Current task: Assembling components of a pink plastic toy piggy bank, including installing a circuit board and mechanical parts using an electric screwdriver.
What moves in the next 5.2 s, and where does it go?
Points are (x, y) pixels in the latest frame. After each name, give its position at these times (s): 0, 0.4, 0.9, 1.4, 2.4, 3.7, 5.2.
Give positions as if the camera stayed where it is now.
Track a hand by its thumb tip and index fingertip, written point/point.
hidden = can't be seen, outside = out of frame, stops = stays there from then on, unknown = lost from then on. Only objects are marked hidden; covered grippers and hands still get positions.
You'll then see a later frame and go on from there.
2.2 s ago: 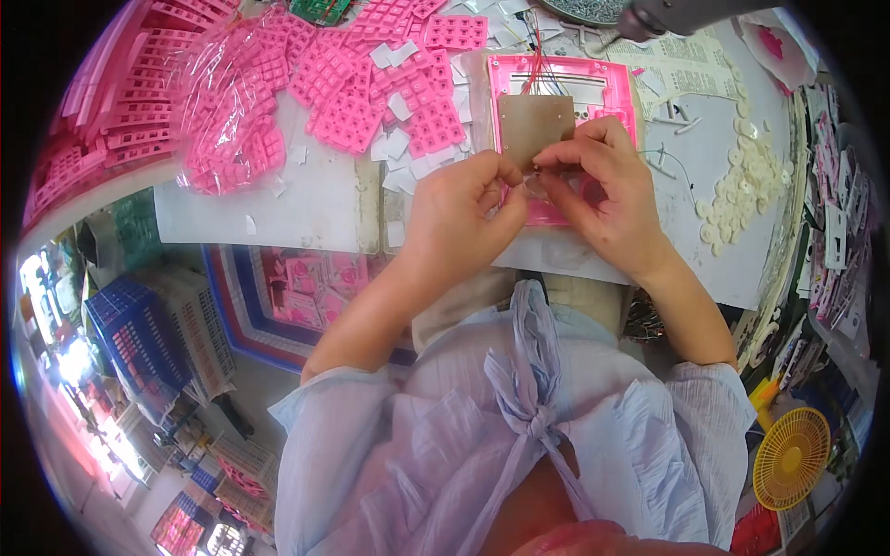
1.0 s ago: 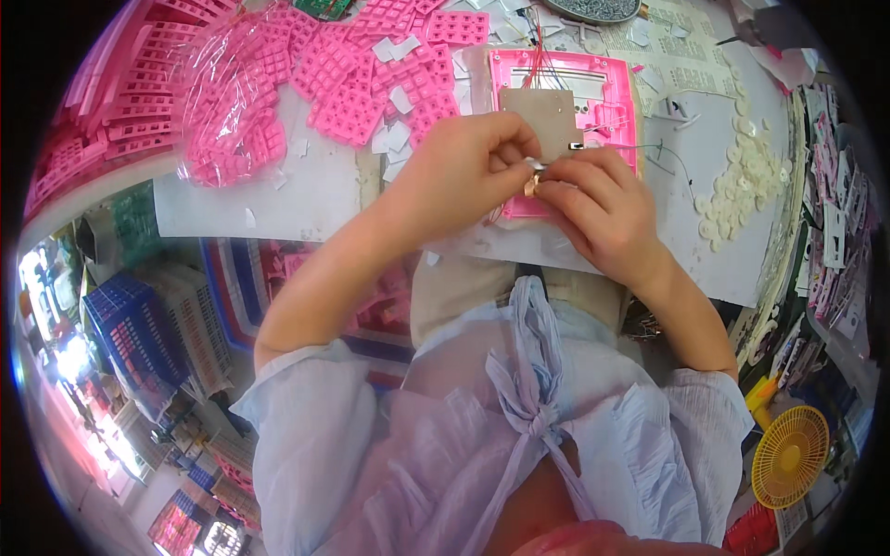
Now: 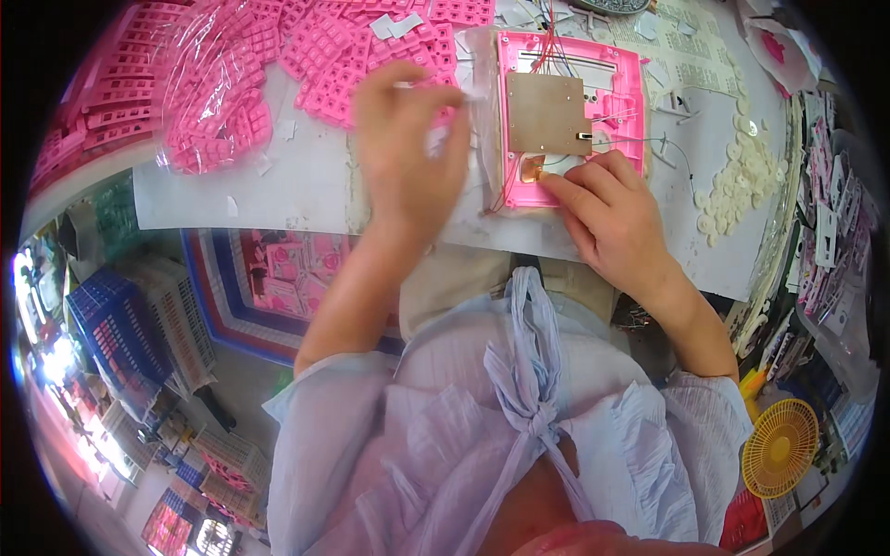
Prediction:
small black switch on red wires: (489, 210) (470, 184) (504, 83) (568, 161) (622, 198) (624, 203) (621, 208)
left hand: (472, 121)/(465, 99) (473, 195)/(464, 192) (517, 106)/(518, 107) (546, 170)/(553, 154) (561, 197)/(570, 171) (574, 228)/(607, 204) (524, 43)/(504, 41)
right hand: (561, 210)/(549, 180) (551, 201)/(546, 169) (550, 215)/(535, 180) (583, 171)/(573, 142) (623, 204)/(613, 184) (641, 223)/(630, 205) (590, 75)/(560, 40)

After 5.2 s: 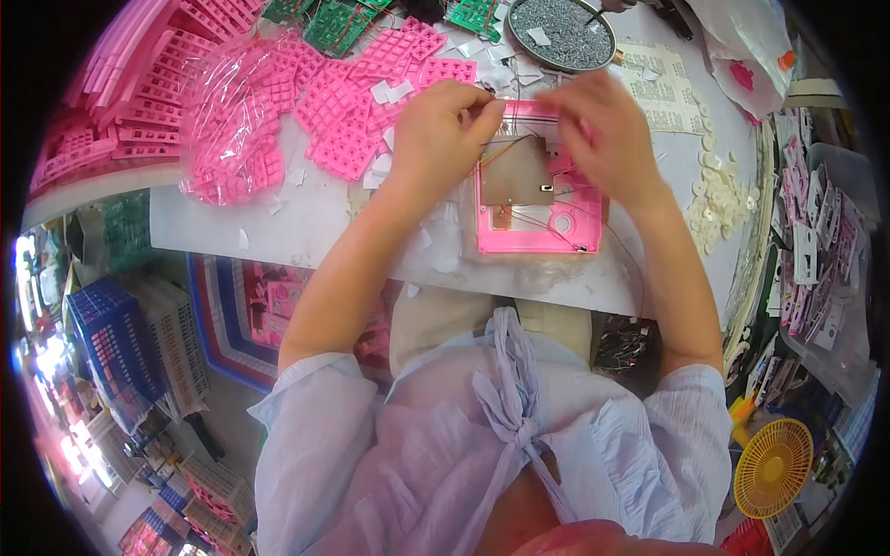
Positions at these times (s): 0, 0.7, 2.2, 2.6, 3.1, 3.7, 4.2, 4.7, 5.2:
left hand: (499, 107)/(484, 104) (514, 116)/(494, 103) (529, 126)/(529, 118) (542, 142)/(542, 137) (545, 149)/(544, 142) (535, 134)/(531, 124) (539, 134)/(538, 132) (545, 132)/(539, 127) (507, 94)/(491, 88)
right hand: (555, 133)/(528, 103) (552, 124)/(553, 111) (560, 167)/(562, 167) (562, 181)/(574, 181) (577, 175)/(574, 160) (567, 153)/(566, 143) (589, 180)/(565, 165) (576, 178)/(559, 154) (590, 179)/(568, 169)

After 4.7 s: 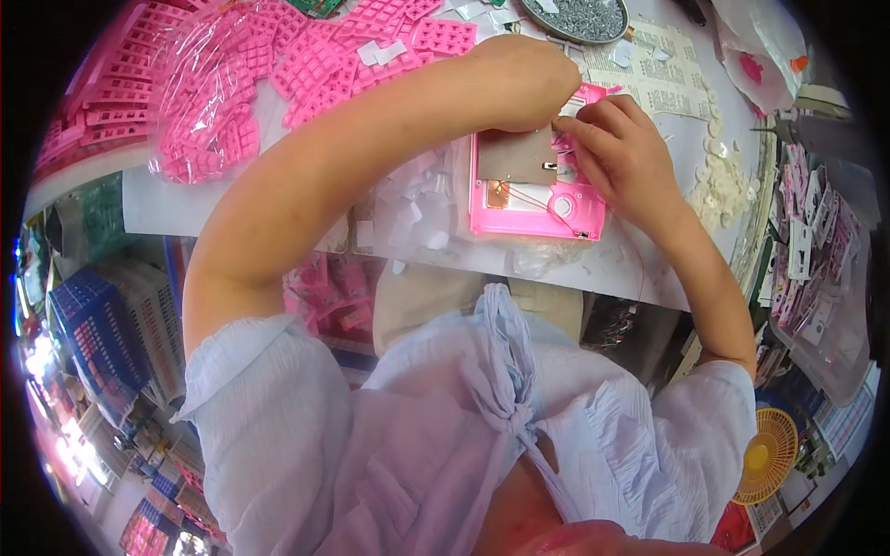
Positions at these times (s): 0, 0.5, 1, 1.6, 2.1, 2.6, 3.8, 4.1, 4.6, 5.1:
black plastic roller mechanism: hidden hidden hidden hidden hidden hidden (525, 190) (513, 198) (542, 115) (535, 133)
left hand: (545, 103)/(538, 97) (506, 61)/(489, 53) (514, 73)/(508, 63) (509, 87)/(502, 70) (532, 107)/(528, 99) (525, 116)/(530, 108) (487, 102)/(485, 94) (492, 100)/(490, 93) (491, 100)/(487, 90) (500, 117)/(504, 106)
right hand: (577, 153)/(561, 127) (593, 156)/(569, 144) (550, 74)/(545, 55) (550, 93)/(555, 82) (563, 112)/(563, 91) (576, 122)/(549, 70) (528, 182)/(527, 111) (538, 219)/(535, 179) (565, 132)/(554, 77) (551, 165)/(543, 97)

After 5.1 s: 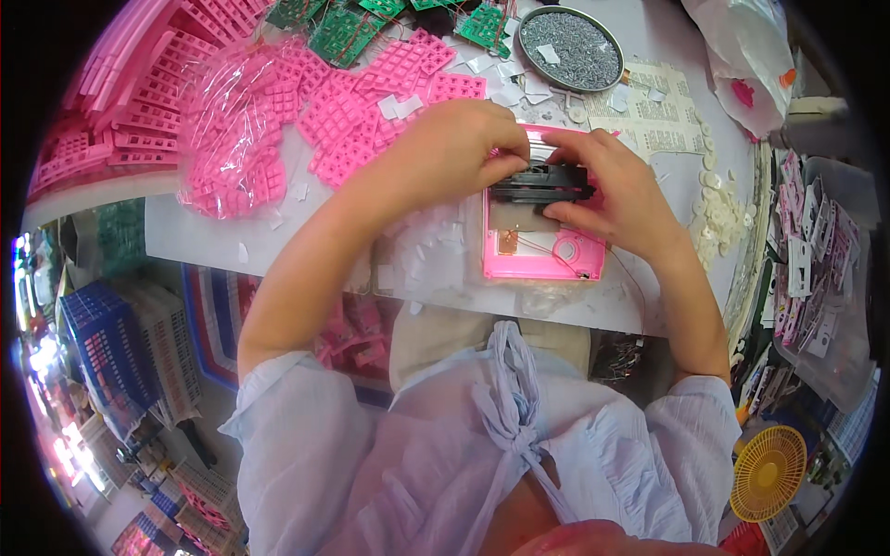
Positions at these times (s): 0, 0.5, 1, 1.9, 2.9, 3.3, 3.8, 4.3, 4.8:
black plastic roller mechanism: (542, 183) (540, 193) (539, 193) (526, 203) (544, 190) stops
gray electric screwdriver: (783, 114) (783, 114) (783, 114) hidden (710, 35) (756, 75) (769, 253) (768, 226) (762, 224)
left hand: (511, 168)/(514, 157) (511, 185)/(512, 175) (516, 172)/(510, 165) (516, 178)/(509, 169) (576, 57)/(574, 57) (592, 57)/(580, 53) (553, 223)/(551, 216) (524, 176)/(517, 159) (520, 223)/(516, 177)
right hand: (557, 212)/(550, 149) (554, 220)/(544, 172) (550, 220)/(543, 169) (549, 213)/(541, 186) (691, 2)/outside (707, 64)/(692, 21) (745, 278)/(741, 177) (731, 235)/(724, 156) (723, 233)/(720, 150)

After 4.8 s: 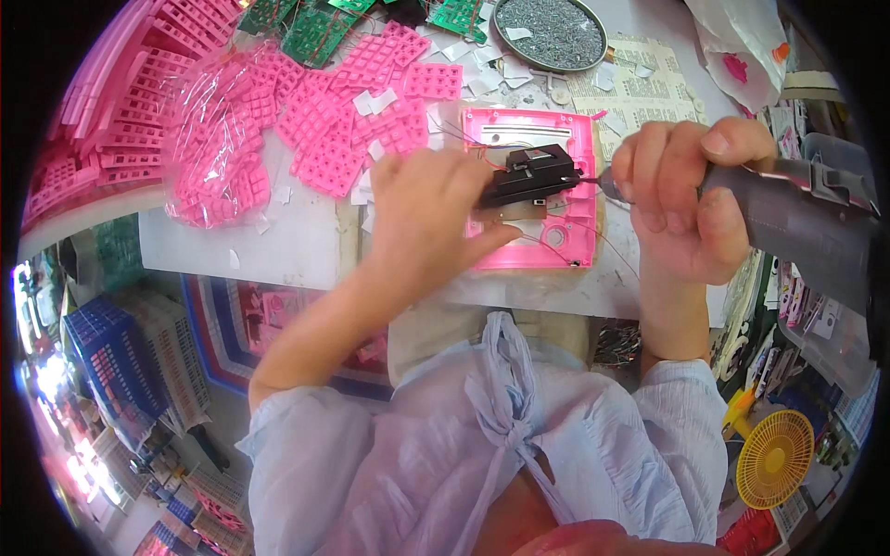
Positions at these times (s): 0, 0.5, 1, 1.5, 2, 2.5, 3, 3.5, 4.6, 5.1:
pink plastic panel with brown circuit board: (530, 193) (530, 193) (530, 193) (530, 193) (530, 193) (530, 193) (530, 193) (530, 193) (529, 190) (237, 377)
black plastic roller mechanism: (528, 177) (519, 180) (514, 180) (541, 131) (533, 126) (526, 125) (522, 130) (522, 130) (553, 119) (210, 367)
gray electric screwdriver: (762, 203) (721, 167) (700, 183) outside outside outside (721, 32) (785, 176) (641, 14) outside
left hand: (504, 212)/(497, 164) (504, 207)/(507, 158) (508, 211)/(504, 168) (501, 181)/(474, 114) (516, 189)/(505, 133) (550, 38)/(541, 37) (608, 33)/(603, 13) (557, 176)/(553, 166) (517, 142)/(527, 106) (208, 355)/(199, 339)
right hand: (718, 215)/(709, 121) (570, 154)/(572, 100) (502, 177)/(515, 132) (560, 143)/(552, 116) (560, 150)/(560, 113) (552, 148)/(547, 116) (704, 29)/outside (743, 171)/(714, 75) (622, 48)/outside (726, 56)/(730, 49)

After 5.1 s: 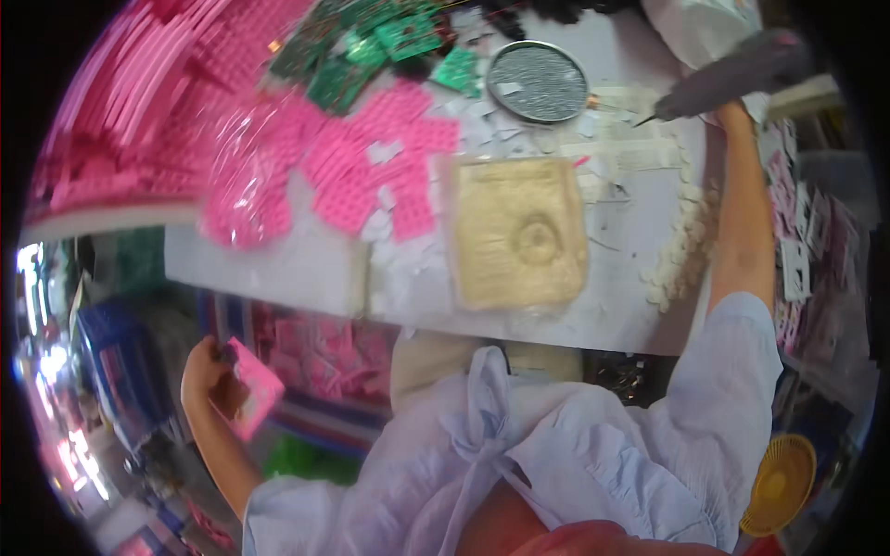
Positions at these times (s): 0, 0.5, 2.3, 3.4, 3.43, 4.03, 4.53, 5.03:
pink rose-shaped knob: hidden (587, 246) (525, 251) hidden hidden hidden hidden hidden
pink plastic panel with cutouts: hidden hidden hidden (485, 207) (492, 208) (527, 211) (528, 209) (522, 218)
Hello Kitty printed card: hidden hidden hidden (818, 246) (813, 233) (512, 230) (506, 247) (497, 243)
left hand: (224, 364)/(217, 349) (454, 326)/(461, 294) unknown
right hand: (716, 89)/(719, 81) (613, 229)/(605, 212) (600, 283)/(595, 200) (835, 288)/(838, 276) (829, 288)/(831, 270) (578, 241)/(556, 199) (584, 227)/(553, 187) (544, 259)/(543, 194)

